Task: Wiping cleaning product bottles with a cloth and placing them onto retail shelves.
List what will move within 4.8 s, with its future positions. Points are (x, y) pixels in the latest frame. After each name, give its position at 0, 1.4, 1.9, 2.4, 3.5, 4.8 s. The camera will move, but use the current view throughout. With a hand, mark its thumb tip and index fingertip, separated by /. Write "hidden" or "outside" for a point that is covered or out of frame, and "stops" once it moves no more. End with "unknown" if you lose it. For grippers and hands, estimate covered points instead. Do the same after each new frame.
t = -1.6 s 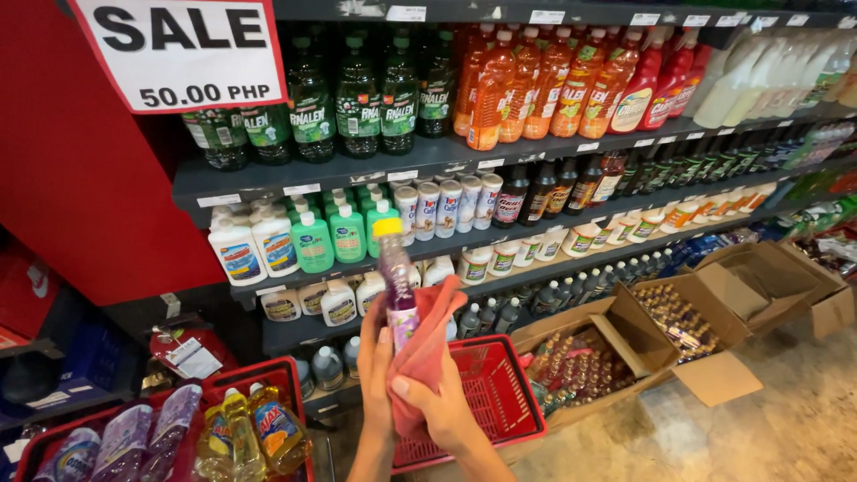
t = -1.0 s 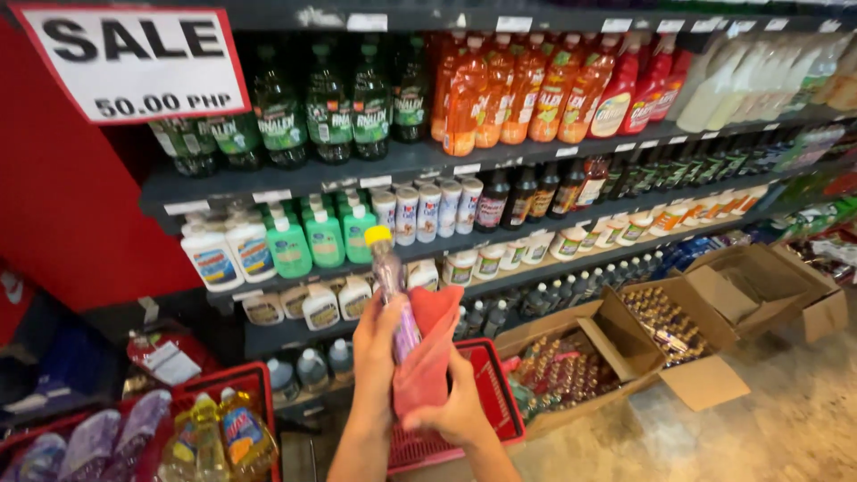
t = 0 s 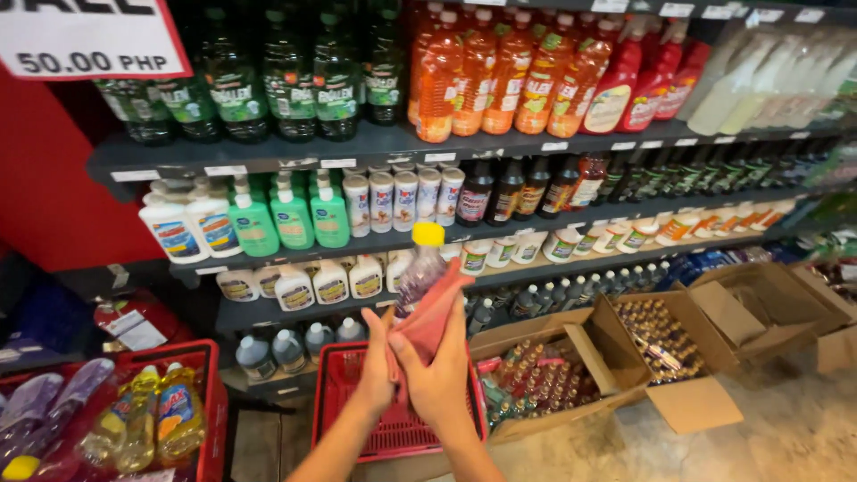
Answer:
pink-red cloth: (428, 321) (481, 286) (460, 284) (472, 268) (416, 296) (539, 132)
purple Fabuloso bottle with yellow cap: (420, 297) (453, 345) (444, 348) (444, 341) (402, 268) (534, 40)
left hand: (368, 317)/(418, 292) (421, 349)/(437, 341) (419, 354)/(425, 337) (418, 338)/(422, 322) (408, 256)/(412, 248) (528, 92)/(501, 20)
right hand: (398, 342)/(450, 291) (528, 252)/(478, 241) (467, 259)/(464, 258) (496, 253)/(492, 242) (409, 323)/(420, 286) (534, 105)/(555, 87)

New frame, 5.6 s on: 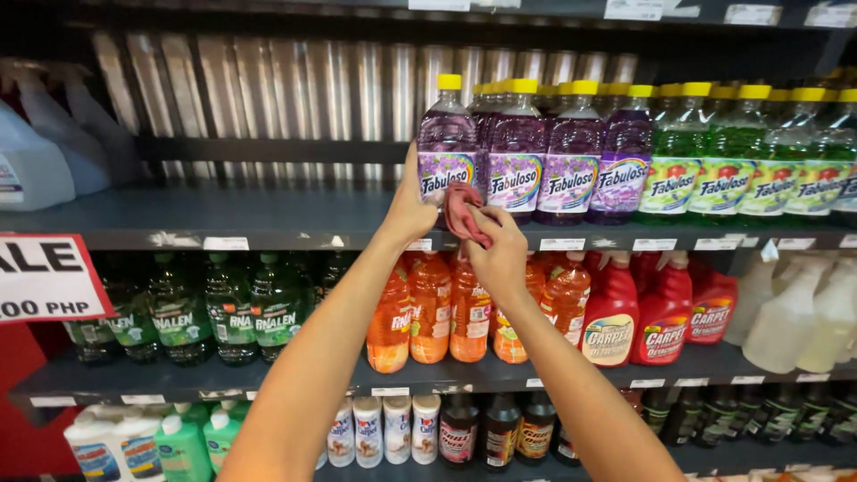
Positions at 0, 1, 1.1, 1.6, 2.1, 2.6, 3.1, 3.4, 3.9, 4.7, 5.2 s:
pink-red cloth: (463, 214) (460, 309) (438, 345) (266, 480) outside outside outside outside outside outside outside
left hand: (447, 200)/(422, 137) (440, 302)/(428, 267) (413, 333)/(415, 311) (273, 465)/(304, 454) outside outside outside outside outside outside outside
right hand: (463, 236)/(465, 208) (470, 290)/(461, 288) (460, 312)/(451, 311) (328, 433)/(307, 451) outside outside outside outside outside outside outside

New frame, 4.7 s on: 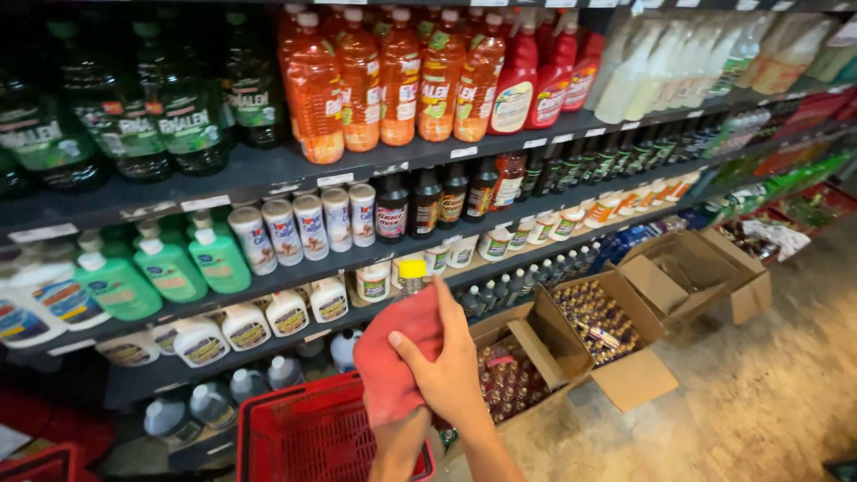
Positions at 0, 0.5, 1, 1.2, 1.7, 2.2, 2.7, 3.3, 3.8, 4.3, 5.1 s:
pink-red cloth: (396, 348) (407, 344) (411, 376) (417, 375) (471, 377) (509, 312) (484, 280) (407, 290) (434, 212) (401, 234) (348, 265)
purple Fabuloso bottle with yellow cap: (406, 341) (397, 338) (396, 345) (398, 343) (438, 385) (483, 320) (466, 296) (390, 272) (406, 285) (406, 302) (369, 302)
left hand: (420, 379)/(405, 351) (429, 373)/(370, 321) (411, 395)/(362, 325) (390, 383)/(385, 354) (431, 372)/(445, 390) (466, 318)/(477, 320) (447, 300)/(448, 293) (435, 314)/(380, 277) (437, 317)/(388, 275) (434, 330)/(389, 290) (339, 331)/(349, 287)
right hand: (395, 341)/(426, 280) (424, 313)/(449, 280) (414, 340)/(420, 326) (440, 335)/(439, 326) (483, 330)/(476, 290) (515, 257)/(484, 254) (466, 239)/(453, 237) (418, 271)/(377, 273) (461, 181)/(417, 168) (402, 230)/(399, 222) (356, 277)/(340, 257)

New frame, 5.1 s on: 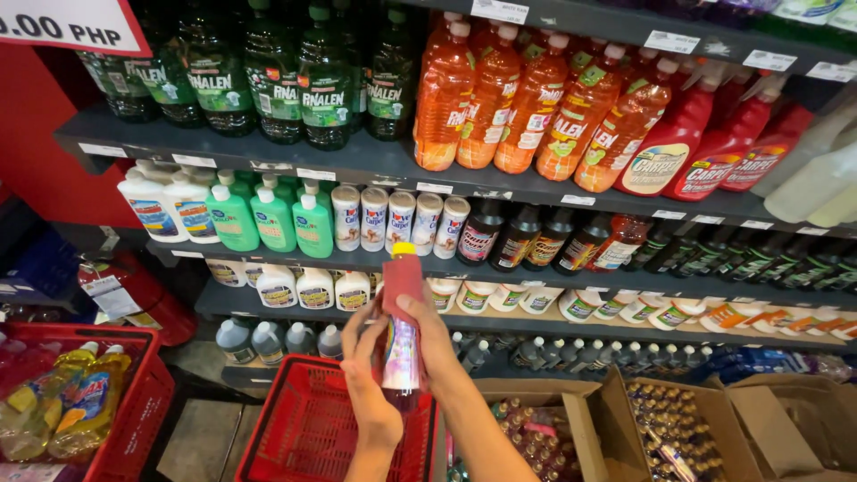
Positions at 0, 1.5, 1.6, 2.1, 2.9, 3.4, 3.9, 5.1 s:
pink-red cloth: (403, 288) (501, 311) (523, 314) (619, 338) (628, 382) (550, 348) (419, 340) (252, 391)
purple Fabuloso bottle with yellow cap: (403, 337) (476, 242) (501, 246) (588, 275) (611, 293) (507, 289) (370, 288) (276, 432)
left hand: (358, 360)/(392, 312) (464, 252)/(448, 222) (490, 258)/(468, 225) (602, 290)/(576, 258) (616, 307)/(600, 252) (529, 312)/(516, 271) (349, 299)/(347, 270) (259, 419)/(224, 390)
right hand: (404, 304)/(400, 275) (487, 332)/(523, 273) (509, 333)/(543, 278) (633, 320)/(628, 296) (651, 321)/(605, 314) (569, 307)/(544, 299) (450, 307)/(420, 315) (244, 396)/(232, 376)

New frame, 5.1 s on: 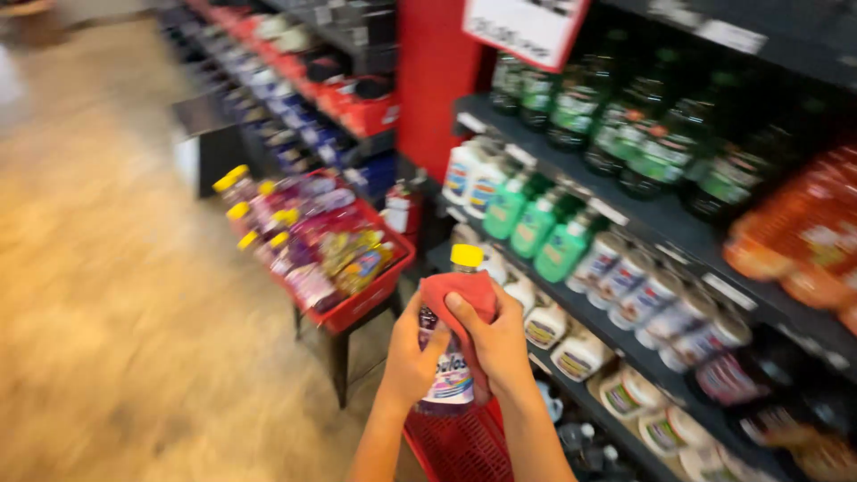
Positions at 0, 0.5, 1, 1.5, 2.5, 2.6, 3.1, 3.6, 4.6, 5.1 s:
pink-red cloth: (458, 305) (382, 480) outside outside outside outside (324, 478) (469, 387) (643, 366) (650, 447)
purple Fabuloso bottle with yellow cap: (450, 345) outside outside outside outside outside outside (469, 466) (639, 297) (703, 363)
left hand: (447, 328)/(439, 293) (357, 471)/(355, 440) outside outside outside outside outside (452, 442)/(427, 389) (595, 319)/(627, 305) (684, 362)/(760, 393)
right hand: (454, 303)/(453, 287) (362, 474)/(323, 456) outside outside outside outside outside/(321, 434) (472, 409)/(455, 348) (596, 360)/(654, 321) (618, 432)/(733, 421)

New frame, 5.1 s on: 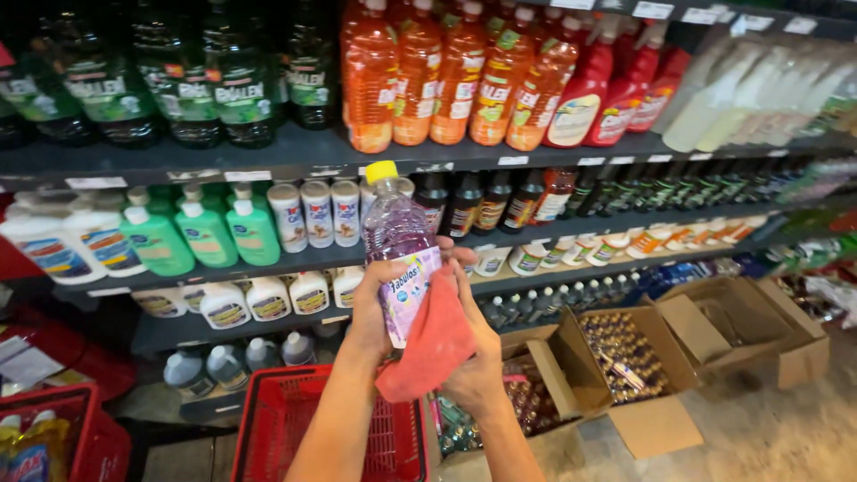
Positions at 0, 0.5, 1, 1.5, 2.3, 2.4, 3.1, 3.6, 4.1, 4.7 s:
pink-red cloth: (431, 337) (502, 339) (512, 248) (514, 35) outside outside outside (421, 208) (343, 281) (320, 343)
purple Fabuloso bottle with yellow cap: (406, 265) (448, 263) (495, 174) outside outside outside outside outside hidden hidden
left hand: (397, 270)/(443, 243) (435, 263)/(471, 235) (485, 207)/(462, 157) (502, 7)/outside outside outside outside (396, 183)/(395, 168) (322, 245)/(316, 242) (317, 368)/(302, 362)
right hand: (410, 350)/(448, 272) (500, 350)/(508, 344) (497, 233)/(504, 238) (486, 60)/(502, 50) outside outside outside (485, 141)/(424, 132) (371, 295)/(365, 282) (331, 351)/(332, 354)

